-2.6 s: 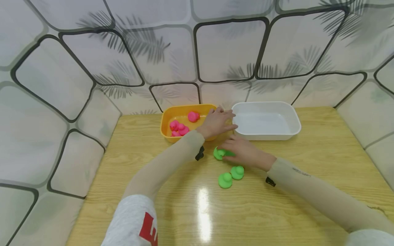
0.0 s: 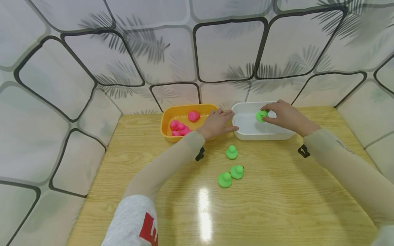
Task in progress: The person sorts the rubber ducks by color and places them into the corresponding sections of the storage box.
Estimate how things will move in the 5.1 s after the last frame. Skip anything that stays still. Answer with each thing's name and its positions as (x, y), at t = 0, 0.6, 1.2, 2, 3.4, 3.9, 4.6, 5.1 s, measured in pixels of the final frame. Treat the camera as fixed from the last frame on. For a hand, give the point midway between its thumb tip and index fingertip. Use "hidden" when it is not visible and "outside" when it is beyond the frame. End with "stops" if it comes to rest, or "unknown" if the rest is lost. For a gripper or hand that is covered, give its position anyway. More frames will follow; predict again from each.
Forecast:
green rubber duck: (262, 116) (260, 117) (257, 129) stops
green rubber duck: (232, 152) (232, 152) (232, 152) (232, 152) (231, 153) (239, 154) (252, 153) (262, 150)
right hand: (262, 116) (260, 117) (258, 122) (249, 142) (231, 151) (240, 151) (252, 150) (263, 148)

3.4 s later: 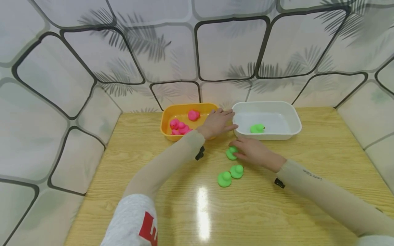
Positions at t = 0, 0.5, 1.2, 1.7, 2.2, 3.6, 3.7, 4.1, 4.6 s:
green rubber duck: (231, 153) (239, 153) (252, 153) (263, 150) (273, 139) (283, 127) stops
right hand: (231, 151) (240, 151) (253, 150) (263, 148) (274, 138) (284, 120) (283, 121) (276, 130) (268, 139)

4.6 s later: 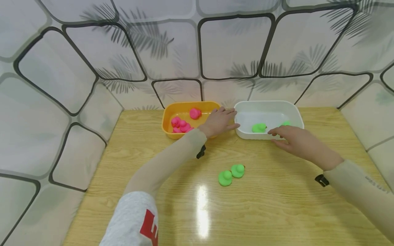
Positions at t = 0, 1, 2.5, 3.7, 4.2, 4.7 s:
green rubber duck: (238, 171) (238, 171) (237, 170) (247, 169) (258, 163) (264, 159)
right hand: (270, 139) (253, 154) (235, 166) (249, 168) (259, 163) (266, 158)

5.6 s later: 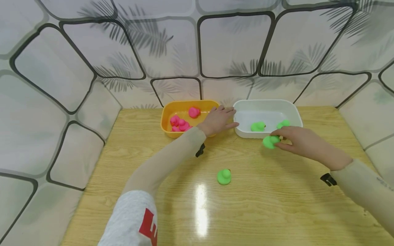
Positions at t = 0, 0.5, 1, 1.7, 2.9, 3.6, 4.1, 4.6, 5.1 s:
green rubber duck: (271, 141) (275, 129) (276, 120) (278, 129) stops
right hand: (273, 142) (276, 129) (276, 120) (275, 124) (261, 142) (254, 147) (249, 151) (243, 154) (238, 155)

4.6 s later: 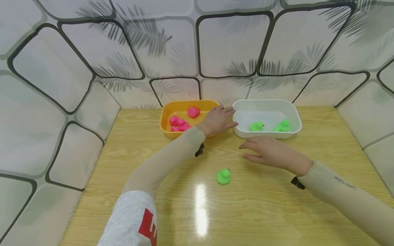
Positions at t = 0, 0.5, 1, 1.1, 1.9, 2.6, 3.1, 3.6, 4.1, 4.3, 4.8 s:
green rubber duck: (223, 176) (223, 176) (223, 176) (223, 176) (223, 176) (223, 177) (224, 178) (232, 175) (245, 167) (250, 161) (263, 139)
right hand: (242, 154) (237, 154) (229, 156) (228, 158) (223, 170) (222, 176) (223, 177) (231, 173) (245, 165) (250, 160) (264, 138)

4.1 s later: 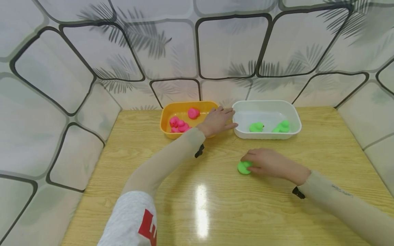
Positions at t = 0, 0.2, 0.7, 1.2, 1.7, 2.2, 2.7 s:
green rubber duck: (244, 167) (250, 162) (263, 139) (273, 117) (275, 110) (268, 119) (268, 119)
right hand: (244, 166) (250, 161) (263, 139) (273, 117) (275, 109) (272, 120) (272, 129)

